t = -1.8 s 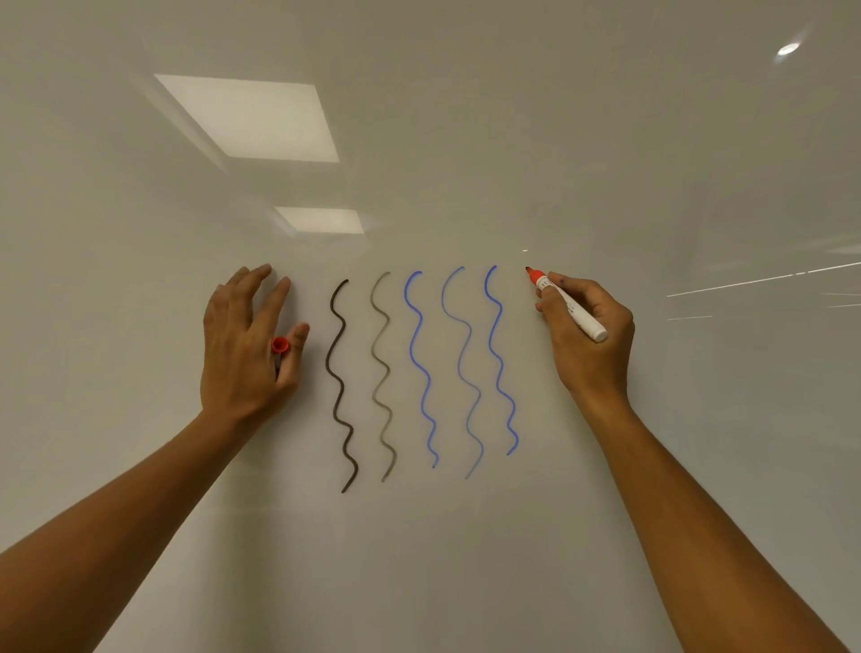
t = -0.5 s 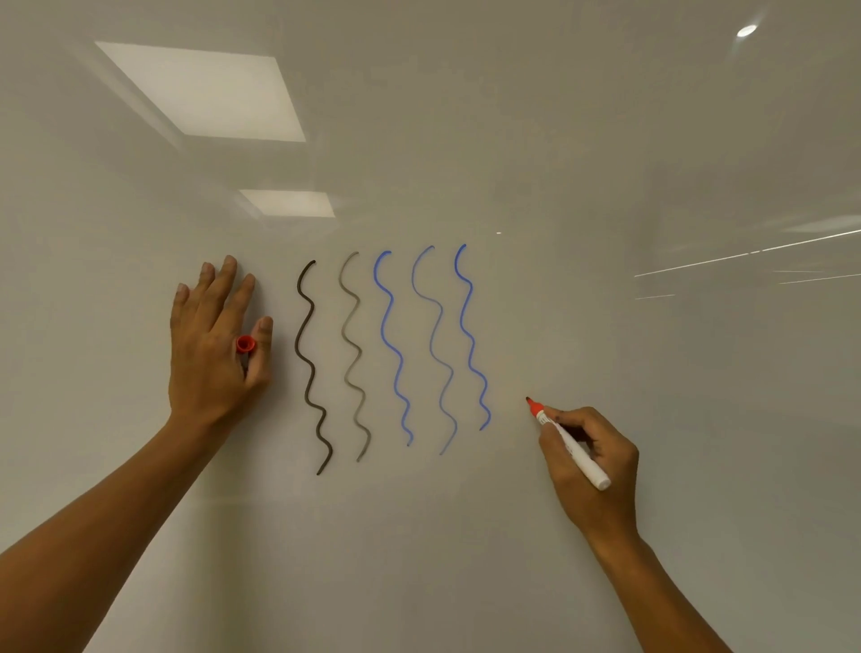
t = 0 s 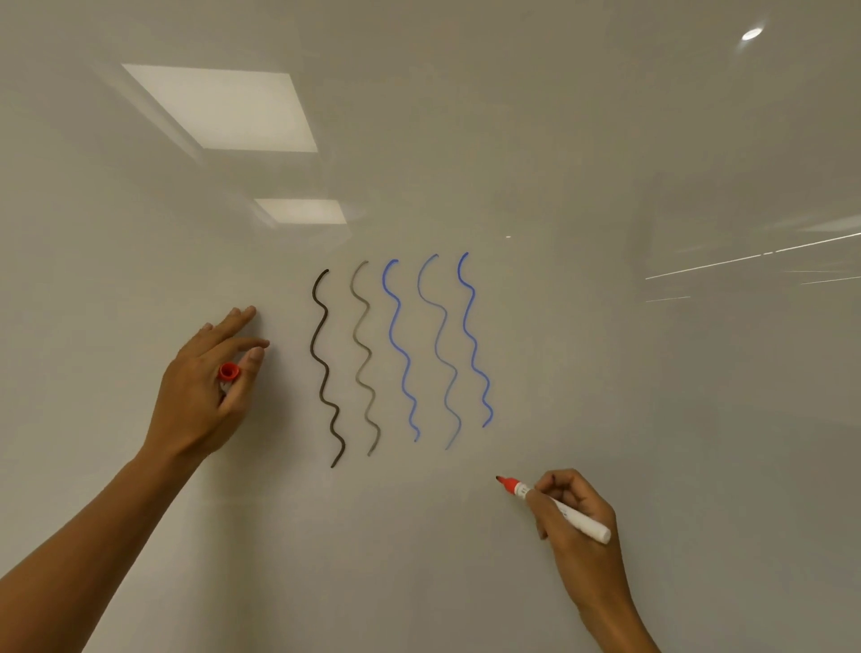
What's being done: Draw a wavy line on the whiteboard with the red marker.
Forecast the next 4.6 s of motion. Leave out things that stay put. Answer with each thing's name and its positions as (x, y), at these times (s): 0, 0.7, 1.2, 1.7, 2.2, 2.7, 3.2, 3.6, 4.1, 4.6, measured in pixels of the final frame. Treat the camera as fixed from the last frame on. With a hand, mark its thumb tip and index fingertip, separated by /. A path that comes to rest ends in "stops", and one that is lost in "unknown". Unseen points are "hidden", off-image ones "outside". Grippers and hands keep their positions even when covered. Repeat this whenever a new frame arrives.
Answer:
red marker with white barrel: (557, 510) (514, 576) (502, 580) (495, 578) (485, 592) outside outside outside outside outside
red marker cap: (229, 372) (378, 563) (419, 554) (424, 569) (423, 582) outside outside outside outside outside
left hand: (258, 350)/(268, 340) (410, 566)/(366, 585) (437, 561)/(413, 577) (452, 586)/(430, 580) (444, 591)/(431, 592) outside outside outside outside outside
right hand: (525, 493)/(534, 500) (514, 576)/(501, 581) (511, 587)/(490, 583) (506, 581)/(487, 579) (492, 590)/(478, 593) outside outside outside outside outside

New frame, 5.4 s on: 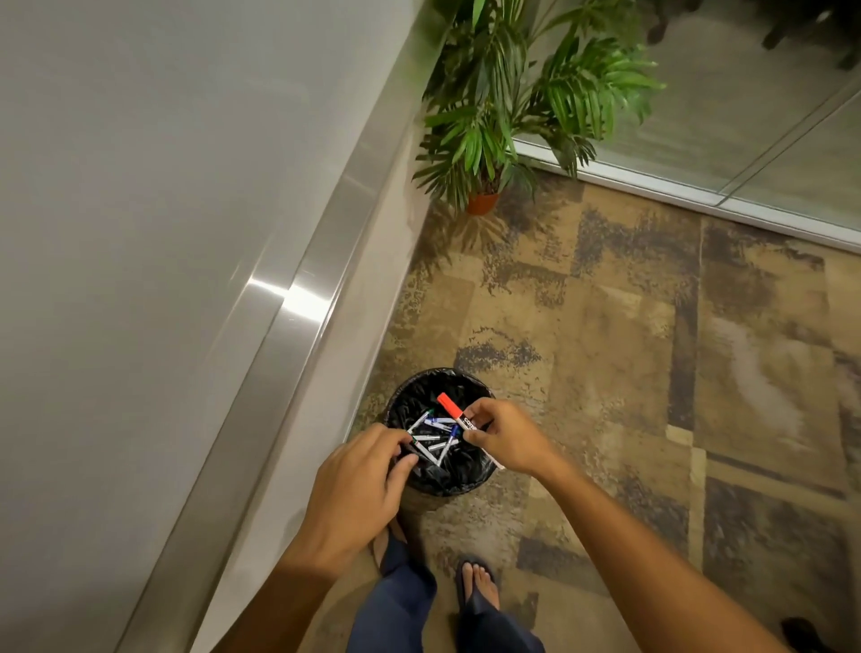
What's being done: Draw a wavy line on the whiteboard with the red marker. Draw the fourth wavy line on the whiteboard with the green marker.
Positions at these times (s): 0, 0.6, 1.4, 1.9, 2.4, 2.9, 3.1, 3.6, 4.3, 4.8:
red marker with white barrel: (468, 427) (447, 444) (447, 444) (447, 444) hidden hidden hidden hidden hidden hidden
red marker cap: (448, 404) (451, 430) (451, 430) (451, 430) hidden hidden hidden hidden hidden hidden
left hand: (413, 452)/(412, 439) (421, 440)/(420, 427) (382, 448)/(375, 428) (293, 580)/(274, 534) outside outside outside outside outside unknown
right hand: (463, 433)/(464, 419) (455, 423)/(460, 408) (428, 432)/(425, 414) (338, 543)/(324, 505) outside outside outside outside outside outside

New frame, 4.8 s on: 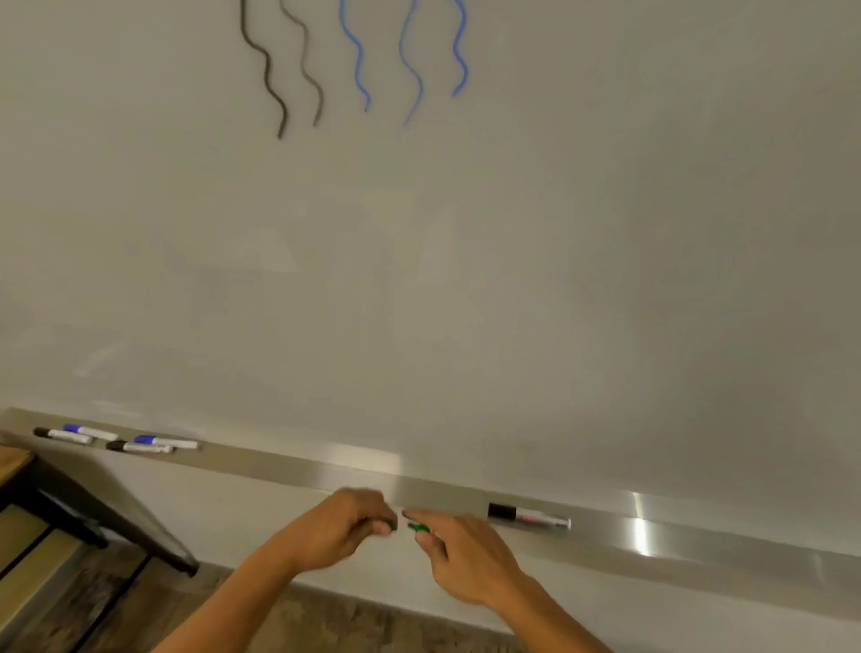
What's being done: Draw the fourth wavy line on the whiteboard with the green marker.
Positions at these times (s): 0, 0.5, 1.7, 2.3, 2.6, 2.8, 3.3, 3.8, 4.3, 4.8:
green marker with white barrel: (430, 533) (408, 392) outside outside outside outside (583, 60) (536, 173) (439, 332) (420, 454)
green marker cap: (387, 524) (303, 364) outside outside outside outside outside outside (156, 105) (348, 407)
left hand: (398, 518)/(397, 526) (333, 357)/(305, 363) outside outside outside outside outside outside (179, 133)/(219, 80) (344, 413)/(390, 390)
right hand: (416, 529)/(401, 503) (400, 396)/(376, 366) outside outside outside outside (548, 54)/(530, 20) (510, 155)/(494, 135) (398, 334)/(405, 313) (397, 448)/(397, 433)

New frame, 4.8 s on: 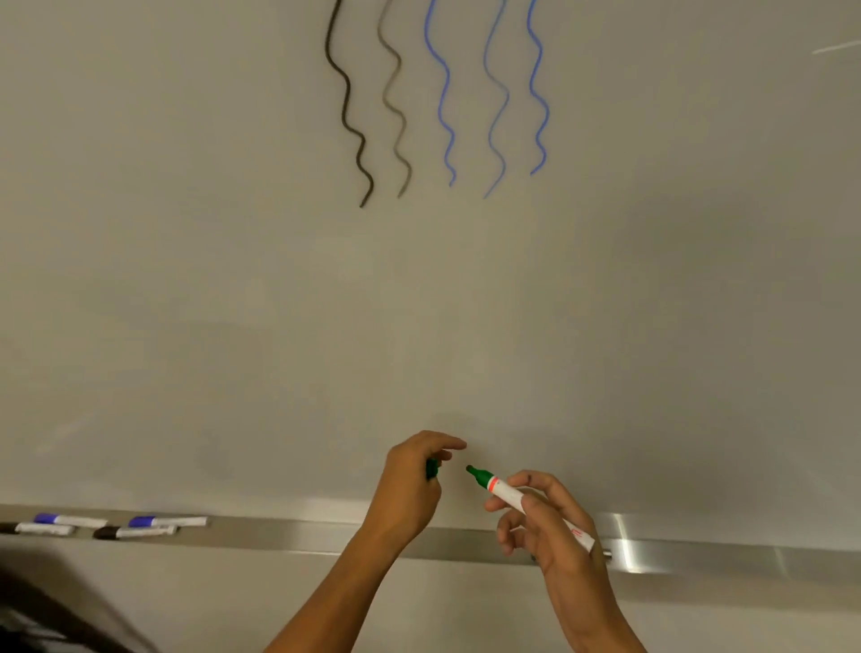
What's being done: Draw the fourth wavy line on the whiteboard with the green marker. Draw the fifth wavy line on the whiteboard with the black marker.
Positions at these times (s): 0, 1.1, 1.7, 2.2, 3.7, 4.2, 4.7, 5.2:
green marker with white barrel: (530, 508) (596, 594) (658, 644) outside hidden hidden hidden hidden
green marker cap: (432, 467) (530, 559) (605, 612) (684, 652) hidden hidden hidden hidden
left hand: (415, 474)/(462, 445) (520, 557)/(563, 532) (582, 614)/(650, 600) outside/(732, 648) outside outside/(680, 650) (570, 569)/(567, 560) (503, 544)/(502, 535)
right hand: (522, 504)/(501, 489) (586, 590)/(583, 577) (658, 640)/(648, 622) outside outside outside (589, 552)/(579, 541) (552, 567)/(548, 557)

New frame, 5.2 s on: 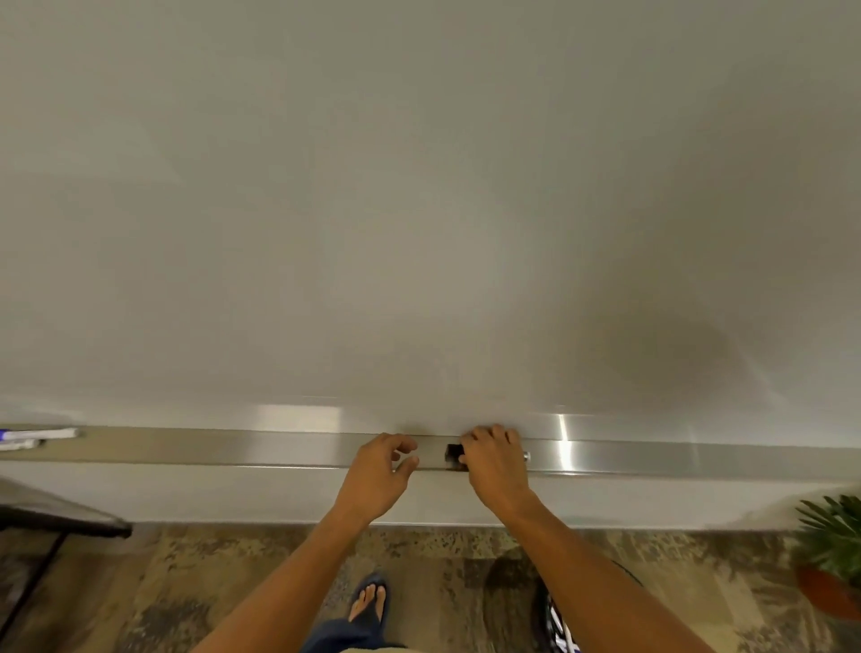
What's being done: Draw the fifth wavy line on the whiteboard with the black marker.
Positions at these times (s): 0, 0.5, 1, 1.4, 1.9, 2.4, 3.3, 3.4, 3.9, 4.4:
black marker with silver barrel: (487, 455) (462, 469) (441, 516) (395, 510) (359, 424) (276, 111) hidden hidden hidden hidden
black marker cap: (455, 454) (425, 470) (403, 520) (359, 507) (92, 390) outside outside outside stops
left hand: (415, 455)/(416, 443) (429, 475)/(427, 466) (431, 524)/(414, 519) (369, 507)/(366, 510) (135, 364)/(74, 402) outside unknown
right hand: (472, 465)/(469, 457) (429, 479)/(423, 459) (426, 527)/(411, 506) (375, 521)/(371, 500) (328, 418)/(317, 374) (225, 62)/outside unknown

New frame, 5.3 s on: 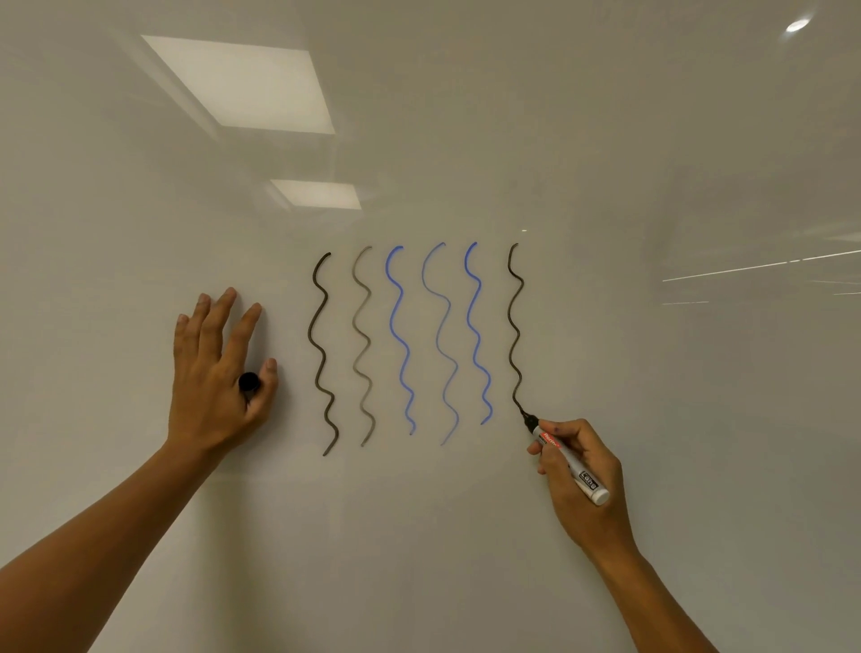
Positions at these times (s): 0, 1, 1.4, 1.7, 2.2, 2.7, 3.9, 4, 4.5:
black marker with silver barrel: (566, 459) (448, 652) outside outside outside outside outside outside outside
black marker cap: (249, 384) (214, 576) outside outside outside outside outside outside outside
left hand: (271, 358)/(253, 306) (205, 593)/(247, 554) outside outside outside outside outside outside outside
right hand: (541, 451)/(536, 441) (447, 652)/(411, 638) outside outside outside outside outside outside outside

